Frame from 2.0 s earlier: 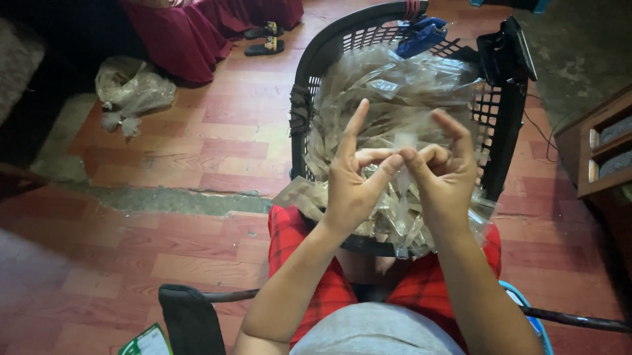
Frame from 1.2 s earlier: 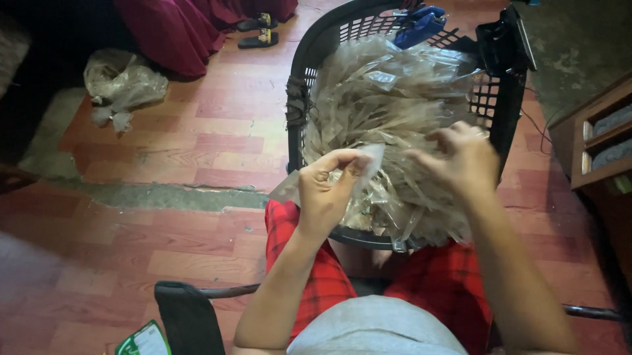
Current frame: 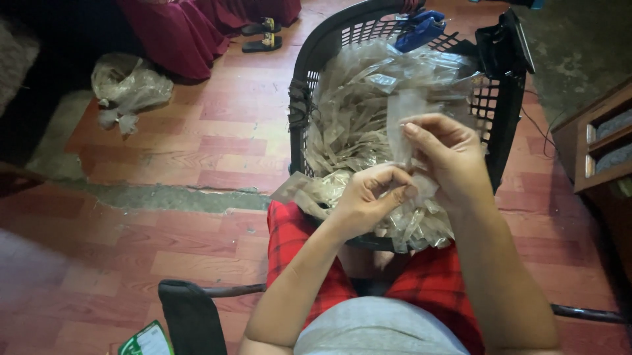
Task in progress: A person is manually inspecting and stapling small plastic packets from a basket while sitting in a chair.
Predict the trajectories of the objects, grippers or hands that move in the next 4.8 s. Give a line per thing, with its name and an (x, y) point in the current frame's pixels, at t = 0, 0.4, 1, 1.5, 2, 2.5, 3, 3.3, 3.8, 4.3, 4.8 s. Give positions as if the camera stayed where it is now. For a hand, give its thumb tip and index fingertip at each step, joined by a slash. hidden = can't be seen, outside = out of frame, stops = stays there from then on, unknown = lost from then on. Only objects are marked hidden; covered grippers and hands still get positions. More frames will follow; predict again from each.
bunch of clear plastic packets: (412, 195) (381, 179) (387, 177) (396, 185) (365, 173) (378, 173) (368, 178) (370, 178) (393, 177) (370, 169) (380, 175)
left hand: (414, 188)/(416, 188) (379, 158)/(382, 162) (390, 159)/(386, 162) (403, 175)/(400, 180) (366, 157)/(367, 159) (380, 158)/(377, 163) (367, 165)/(363, 163) (370, 162)/(364, 163) (400, 166)/(395, 165) (369, 153)/(367, 156) (384, 158)/(378, 160)
right hand: (405, 127)/(408, 122) (450, 111)/(440, 111) (394, 149)/(394, 146) (405, 139)/(399, 128) (385, 157)/(392, 140) (383, 150)/(382, 151) (430, 119)/(438, 115) (415, 113)/(426, 103) (393, 140)/(406, 127) (413, 143)/(416, 149) (377, 151)/(381, 150)

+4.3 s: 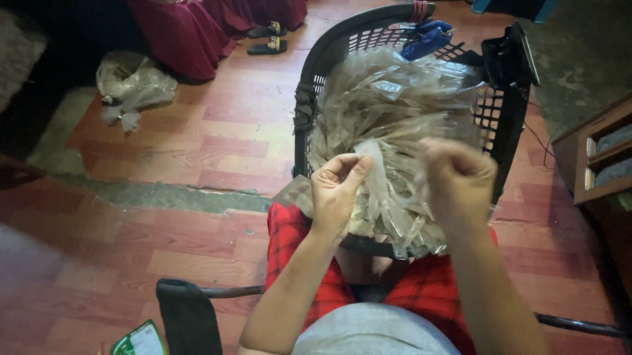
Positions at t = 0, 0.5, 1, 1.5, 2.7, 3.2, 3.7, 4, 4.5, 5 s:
blue stapler: (427, 40) (427, 40) (427, 40) (427, 40) (427, 40) (421, 41) (434, 96) (387, 118) (390, 134) (387, 133)
bunch of clear plastic packets: (373, 176) (383, 182) (397, 189) (367, 208) (364, 199) (344, 201) (357, 199) (370, 196) stops
small cardboard card: hidden hidden hidden (334, 167) (350, 165) (343, 164) (357, 166) (365, 169) (371, 165) (369, 165)
left hand: (373, 160)/(370, 162) (387, 165)/(381, 167) (299, 181)/(286, 163) (326, 178)/(317, 158) (351, 177)/(337, 195) (334, 182)/(319, 202) (352, 179)/(336, 196) (369, 180)/(358, 189) (367, 176)/(360, 189) (367, 179)/(364, 184)
right hand: (417, 151)/(420, 157) (381, 158)/(384, 157) (402, 165)/(402, 169) (360, 167)/(365, 162) (362, 159)/(376, 149) (419, 51)/(432, 29) (482, 70)/(445, 75) (378, 95)/(373, 104) (399, 98)/(382, 140) (396, 98)/(385, 136)

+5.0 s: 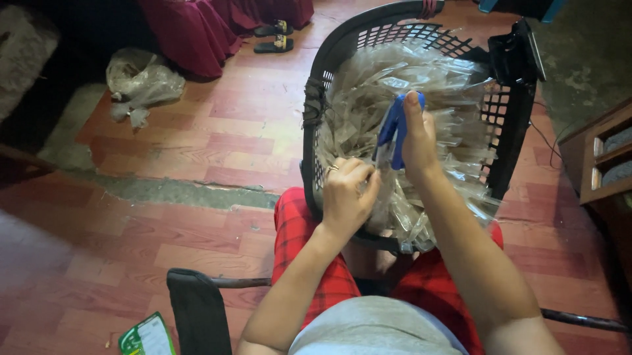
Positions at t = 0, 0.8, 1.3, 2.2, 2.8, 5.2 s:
blue stapler: (399, 126) (471, 21) (444, 41) stops
black hole punch: (515, 54) (515, 54) (515, 54) (522, 32) (410, 162) (537, 53)
bunch of clear plastic packets: (381, 192) (361, 189) (354, 190) (377, 196) (367, 200) hidden
small cardboard card: (380, 159) (359, 152) (358, 156) (379, 167) (373, 174) hidden
left hand: (378, 172)/(374, 177) (353, 171)/(351, 173) (346, 164)/(343, 178) (364, 165)/(369, 176) (361, 166)/(363, 172) (388, 204)/(400, 191)
right hand: (409, 91)/(397, 130) (497, 3)/outside (434, 36)/outside (539, 24)/(547, 16) (437, 133)/(405, 162) unknown

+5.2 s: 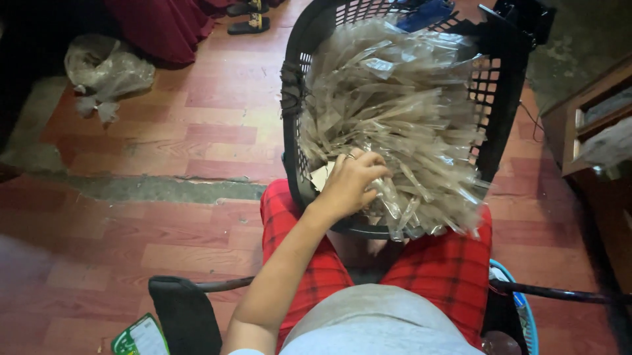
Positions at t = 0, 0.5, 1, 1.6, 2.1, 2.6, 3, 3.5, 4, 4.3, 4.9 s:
bunch of clear plastic packets: (383, 187) (354, 158) (377, 173) (381, 169) (379, 178) (377, 173) (354, 157) (396, 170) (389, 186) (376, 180) (380, 175)
left hand: (373, 191)/(384, 177) (357, 143)/(354, 142) (370, 143)/(375, 141) (382, 159)/(383, 150) (384, 164)/(384, 167) (380, 159)/(380, 159) (349, 148)/(353, 148) (390, 183)/(390, 182) (380, 183)/(383, 183) (369, 159)/(372, 161) (379, 163)/(378, 162)

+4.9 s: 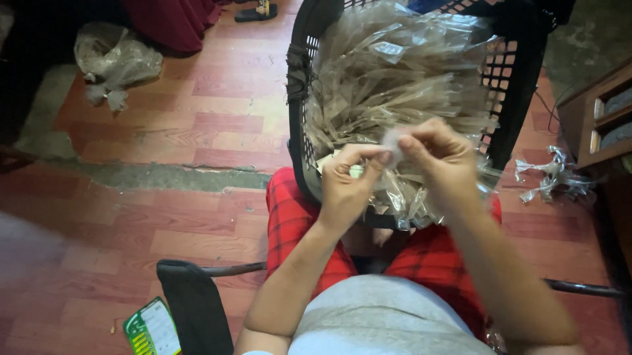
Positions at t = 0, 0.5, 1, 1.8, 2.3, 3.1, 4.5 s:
bunch of clear plastic packets: (390, 166) (370, 154) (387, 156) (332, 136) (337, 153) (412, 203) (455, 135)
left hand: (389, 154)/(388, 152) (366, 145)/(367, 144) (383, 135)/(384, 133) (334, 127)/(332, 126) (339, 141)/(338, 139) (408, 204)/(413, 202) (339, 166)/(341, 159)
right hand: (392, 144)/(398, 139) (415, 161)/(419, 157) (389, 134)/(400, 118) (396, 147)/(393, 138) (390, 127)/(394, 126) (415, 133)/(405, 132) (482, 110)/(479, 112)

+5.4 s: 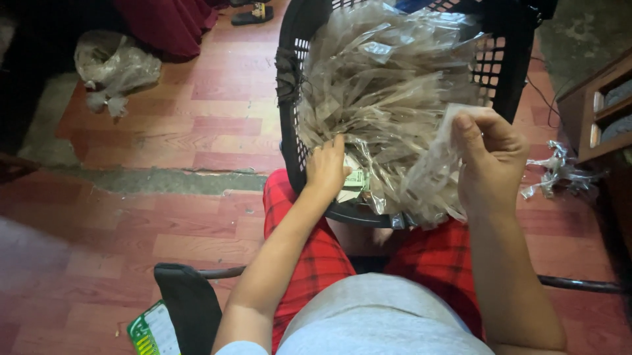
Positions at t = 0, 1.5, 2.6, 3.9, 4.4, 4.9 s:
blue stapler: (417, 4) (417, 4) (417, 4) outside (415, 81) (411, 101)
bunch of clear plastic packets: (439, 156) (422, 168) (384, 188) hidden hidden hidden
small cardboard card: hidden (337, 145) (363, 142) (346, 144) (368, 150) (374, 151)
left hand: (349, 172)/(338, 141) (339, 142)/(342, 121) (357, 152)/(355, 138) (352, 152)/(354, 147) (366, 159)/(363, 167) (374, 161)/(365, 169)
right hand: (460, 119)/(458, 126) (429, 124)/(429, 126) (375, 144)/(391, 119) outside (400, 63)/(394, 75) (406, 72)/(406, 94)

